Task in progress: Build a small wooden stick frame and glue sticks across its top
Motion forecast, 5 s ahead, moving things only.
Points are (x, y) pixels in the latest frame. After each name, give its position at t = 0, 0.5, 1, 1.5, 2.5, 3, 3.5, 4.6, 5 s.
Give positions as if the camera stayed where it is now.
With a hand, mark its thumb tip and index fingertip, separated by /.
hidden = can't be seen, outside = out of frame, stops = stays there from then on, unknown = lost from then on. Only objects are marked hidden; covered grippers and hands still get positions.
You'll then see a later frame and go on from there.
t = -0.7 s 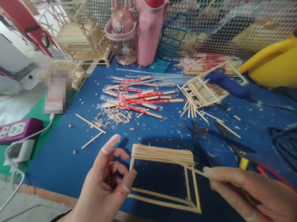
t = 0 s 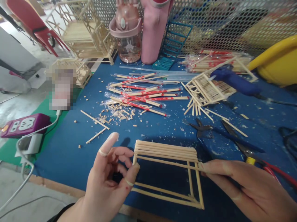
wooden stick frame: (167, 173) (166, 172) (166, 172) (165, 172) (162, 170) (173, 169) (176, 176) (164, 179) (165, 178)
thin wooden stick: (171, 163) (169, 162) (169, 161) (169, 161) (169, 161) (184, 161) (187, 164) (166, 163) (167, 163)
left hand: (132, 163)/(116, 133) (134, 163)/(112, 133) (132, 167)/(116, 136) (137, 149)/(125, 129) (128, 152)/(117, 127) (186, 207)/(177, 153) outside/(177, 154) (141, 174)/(149, 138) (146, 173)/(149, 139)
right hand: (210, 174)/(200, 169) (205, 171)/(198, 171) (206, 173)/(200, 172) (205, 171)/(200, 170) (206, 166)/(203, 169) (203, 165)/(201, 171) (202, 165)/(201, 169) (200, 171)/(200, 170) (200, 171)/(201, 169)

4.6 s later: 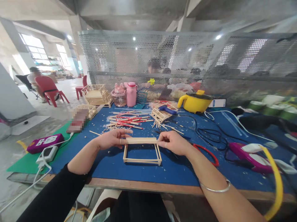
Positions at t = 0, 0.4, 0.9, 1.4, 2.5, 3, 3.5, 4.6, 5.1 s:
thin wooden stick: (142, 142) (143, 143) (143, 145) (140, 141) (153, 136) (151, 136) (144, 122) (154, 119) (136, 107)
blue-handled cutting pliers: (162, 132) hidden hidden hidden hidden hidden (168, 137) (148, 104) (186, 105)
left hand: (130, 142)/(133, 133) (132, 143)/(133, 134) (134, 147)/(133, 139) (130, 140)/(130, 131) (152, 138)/(153, 137) (149, 136)/(149, 141) (141, 125)/(141, 130) (147, 124)/(149, 131) (135, 112)/(138, 117)
right hand: (158, 143)/(159, 146) (158, 144)/(160, 145) (159, 142)/(159, 144) (155, 142)/(156, 143) (158, 136)/(156, 137) (157, 136)/(157, 129) (166, 146)/(171, 148) (145, 117)/(139, 117) (177, 114)/(174, 102)

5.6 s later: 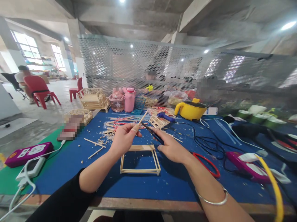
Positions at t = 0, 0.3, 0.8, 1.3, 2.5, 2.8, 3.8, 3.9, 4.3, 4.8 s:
thin wooden stick: (142, 120) (143, 121) (144, 123) (144, 123) (145, 141) (139, 146) (138, 151) stops
blue-handled cutting pliers: (153, 133) (152, 135) (151, 134) (149, 134) (168, 138) stops
left hand: (141, 124)/(141, 132) (140, 127)/(139, 131) (143, 129)/(142, 132) (142, 127)/(140, 138) (145, 139)/(151, 131) (116, 129)/(119, 123) (127, 149)/(122, 142) (127, 149)/(122, 142) (128, 148)/(122, 141) (124, 147)/(122, 140)
right hand: (159, 145)/(146, 130) (156, 146)/(144, 129) (157, 146)/(145, 131) (159, 140)/(151, 126) (148, 141)/(146, 143) (153, 144)/(151, 147) (154, 151)/(154, 148) (158, 148)/(156, 145) (152, 149)/(152, 150) (151, 149)/(153, 150)

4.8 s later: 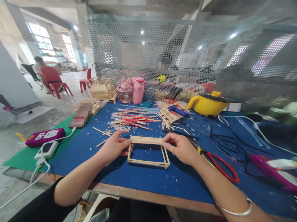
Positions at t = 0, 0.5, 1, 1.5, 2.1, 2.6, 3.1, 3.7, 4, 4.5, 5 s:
wooden stick frame: (148, 151) (150, 156) (159, 157) (158, 156) (157, 156) (149, 155) (150, 155) stops
thin wooden stick: (147, 142) (149, 147) (162, 147) (163, 148) (160, 147) (148, 147) stops
left hand: (132, 139)/(130, 132) (135, 145)/(135, 140) (167, 171)/(157, 140) (169, 190)/(158, 146) (173, 189)/(157, 145) (122, 143)/(124, 134) (136, 155)/(131, 143) (138, 157)/(130, 143) (137, 157)/(127, 141) (140, 160)/(138, 146) (142, 161)/(138, 145)
right hand: (161, 143)/(163, 145) (163, 148)/(166, 148) (164, 148)/(166, 149) (179, 132)/(180, 134) (162, 148)/(172, 154) (163, 148)/(172, 153) (162, 148)/(172, 154) (163, 148)/(173, 153) (163, 147)/(172, 152) (163, 148)/(172, 154) (167, 140)/(172, 146)

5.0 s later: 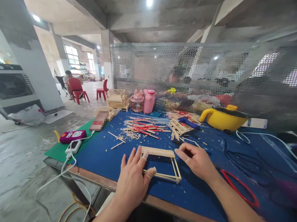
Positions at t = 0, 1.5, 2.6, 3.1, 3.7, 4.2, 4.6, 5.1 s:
thin wooden stick: (159, 155) (153, 155) (155, 155) (152, 156) (163, 156) (155, 155) (163, 156) (156, 155)
left hand: (151, 168)/(148, 153) (152, 169)/(142, 149) (151, 167)/(145, 150) (179, 194)/(163, 157) (180, 190)/(163, 156) (140, 167)/(139, 159) (158, 157)/(157, 160) (143, 151)/(139, 145)
right hand: (175, 151)/(181, 157) (162, 169)/(159, 146) (162, 170)/(161, 147) (164, 173)/(161, 148) (171, 155)/(167, 153) (168, 157)/(166, 159) stops

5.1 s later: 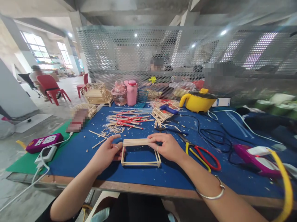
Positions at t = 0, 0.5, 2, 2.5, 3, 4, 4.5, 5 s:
thin wooden stick: (138, 144) (138, 144) (146, 143) (148, 144) (148, 143) (137, 126) (127, 125) (131, 130)
blue hot glue gun: (169, 109) (169, 109) (169, 109) (169, 109) (168, 106) (186, 105) (179, 143) (177, 146)
left hand: (124, 142)/(122, 137) (126, 142)/(123, 136) (144, 147)/(143, 148) (142, 144)/(142, 149) (142, 145)/(141, 148) (138, 125)/(138, 127) (133, 128)/(132, 129) (135, 139)/(136, 134)
right hand: (150, 144)/(148, 146) (150, 143)/(148, 146) (149, 144)/(146, 146) (170, 105)/(172, 101) (168, 107)/(168, 105) (180, 109)/(179, 112) (180, 150)/(177, 150) (179, 152)/(177, 153)

